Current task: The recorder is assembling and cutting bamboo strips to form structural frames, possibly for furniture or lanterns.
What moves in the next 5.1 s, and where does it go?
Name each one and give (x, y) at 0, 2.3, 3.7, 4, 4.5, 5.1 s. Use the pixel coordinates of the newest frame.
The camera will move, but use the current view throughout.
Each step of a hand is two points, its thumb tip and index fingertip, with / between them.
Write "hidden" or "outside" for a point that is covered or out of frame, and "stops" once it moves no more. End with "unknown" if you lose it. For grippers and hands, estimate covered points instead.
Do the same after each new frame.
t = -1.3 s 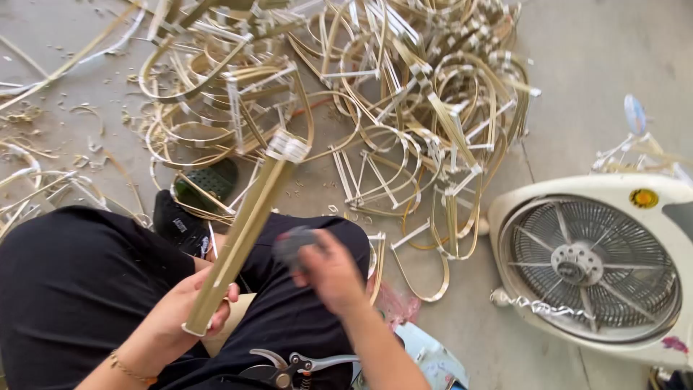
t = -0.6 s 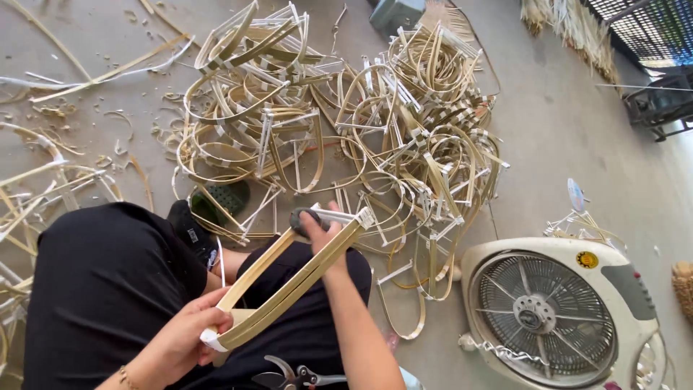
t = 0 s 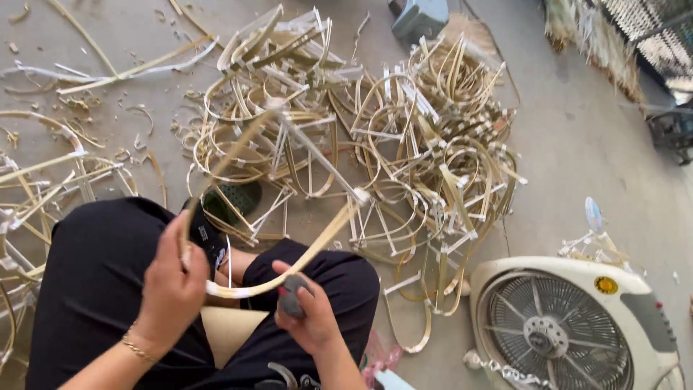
U-shaped bamboo frame with white crossbar: (265, 211) (343, 265) (241, 325) (243, 326) (244, 317) (253, 298)
gray sanding cloth: (292, 295) (445, 318) hidden hidden hidden hidden
left hand: (199, 250)/(191, 217) (241, 250)/(257, 225) (211, 306)/(217, 295) (217, 302)/(220, 294) (213, 278)/(219, 274) (243, 335)/(239, 284)
right hand: (303, 282)/(279, 265) (353, 292)/(353, 262) (278, 288)/(269, 278) (291, 287)/(279, 280) (292, 277)/(279, 270) (322, 284)/(310, 273)

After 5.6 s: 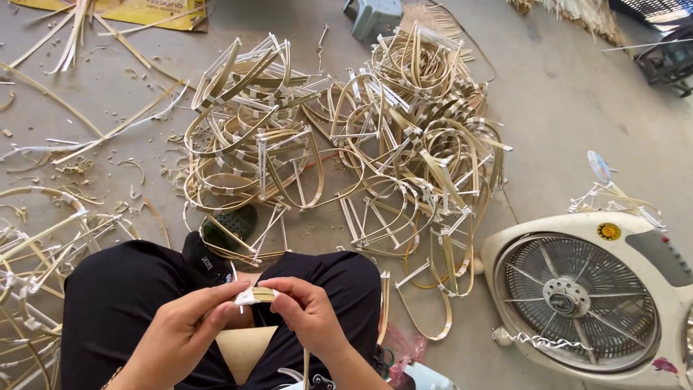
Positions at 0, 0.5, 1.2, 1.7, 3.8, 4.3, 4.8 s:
U-shaped bamboo frame with white crossbar: (254, 336) (233, 356) (235, 337) (261, 375) (54, 276) hidden hidden
left hand: (229, 308)/(239, 282) (205, 329)/(215, 303) (228, 300)/(246, 275) (243, 371)/(229, 384) unknown
right hand: (278, 295)/(265, 286) (260, 316)/(250, 311) (295, 298)/(280, 291) (279, 358)/(299, 369) (339, 276)/(339, 264) (379, 225)/(384, 223) (367, 216)/(365, 219)

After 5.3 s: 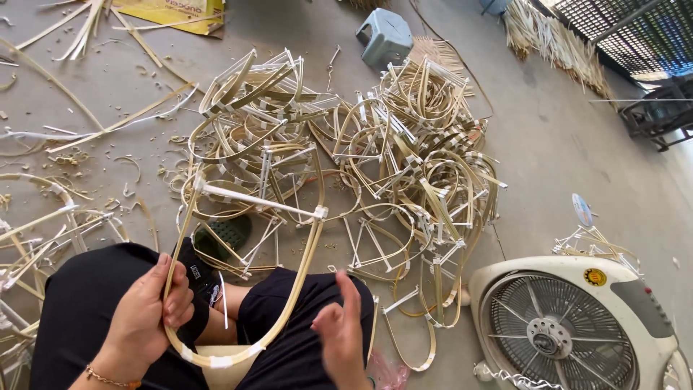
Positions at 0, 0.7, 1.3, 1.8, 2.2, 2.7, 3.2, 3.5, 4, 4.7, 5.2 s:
U-shaped bamboo frame with white crossbar: (240, 271) (239, 329) (210, 325) outside outside (181, 369) (206, 377) (204, 379) outside outside (225, 344)
pruning shears with red and silver handles: hidden hidden outside outside (339, 373) (353, 351) (351, 357) (347, 369) (338, 382) (363, 361) (345, 372)
left hand: (163, 255)/(179, 279) (173, 274)/(181, 258) (150, 249)/(169, 256) (208, 282)/(228, 279) (223, 316)/(242, 323) (213, 310)/(232, 313) (230, 317)/(241, 326) (228, 322)/(241, 326) (263, 351)/(276, 353) (263, 359)/(271, 364) (232, 281)/(235, 285)
right hand: (317, 313)/(333, 279) (292, 349)/(290, 335) outside/(329, 388) unknown

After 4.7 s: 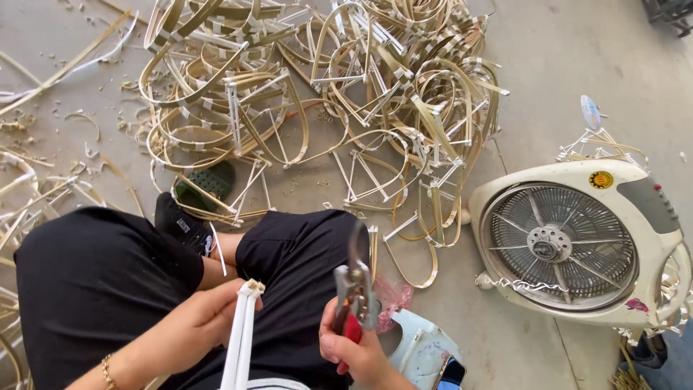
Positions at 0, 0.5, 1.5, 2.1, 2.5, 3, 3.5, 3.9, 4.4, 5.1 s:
U-shaped bamboo frame with white crossbar: (236, 347) (210, 296) (271, 215) (240, 260) (256, 252) (283, 271) (255, 272) (255, 264) (293, 271) (278, 274)
gray sanding cloth: hidden hidden (378, 300) (349, 317) (325, 273) (289, 208) (236, 278) (235, 290) (258, 281) (304, 207)
pruning shears with red and silver handles: (355, 298) (339, 308) (311, 346) stops
left hand: (250, 307)/(259, 310) (209, 234)/(214, 238) (215, 256)/(203, 241) (202, 293)/(211, 274) (238, 292)/(253, 268) (229, 317)/(240, 282) (221, 325)/(236, 299) (198, 302)/(208, 285) (205, 304)/(220, 268) (222, 329)/(238, 296)
right hand: (314, 360)/(318, 345) (337, 345)/(347, 303) (389, 259)/(379, 231) (352, 313)/(356, 308) (343, 261)/(337, 248) (262, 212)/(309, 177) (244, 255)/(259, 230) (230, 289)/(233, 268) (245, 272)/(243, 273) (286, 210)/(294, 202)

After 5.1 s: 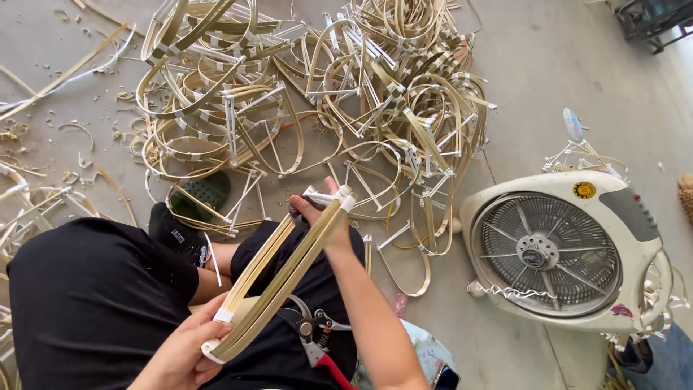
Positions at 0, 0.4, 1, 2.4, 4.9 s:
U-shaped bamboo frame with white crossbar: (279, 273) (280, 264) (243, 285) (199, 272) hidden
U-shaped bamboo frame with white crossbar: (374, 179) (374, 179) (374, 179) (374, 179) (333, 140)
left hand: (226, 326)/(241, 296) (232, 318)/(245, 287) (233, 294)/(246, 276) (161, 254)/(172, 222) (140, 241)/(121, 227)
right hand: (286, 211)/(293, 205) (282, 211)/(294, 199) (237, 264)/(243, 257) (363, 246)/(368, 230) (336, 172)/(343, 156)

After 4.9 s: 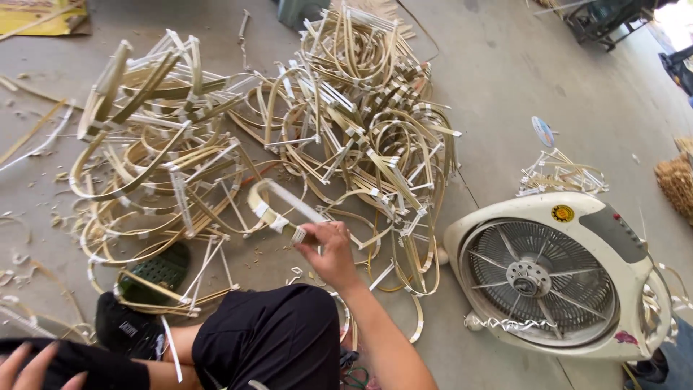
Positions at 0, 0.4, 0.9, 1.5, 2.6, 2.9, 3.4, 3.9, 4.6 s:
U-shaped bamboo frame with white crossbar: (287, 214) outside outside outside outside outside outside outside outside
left hand: (75, 365)/(49, 355) outside/(153, 375) outside outside outside outside outside outside outside
right hand: (297, 246)/(302, 227) outside outside outside outside (260, 350)/(224, 340) (242, 381)/(220, 383) outside/(227, 368) outside

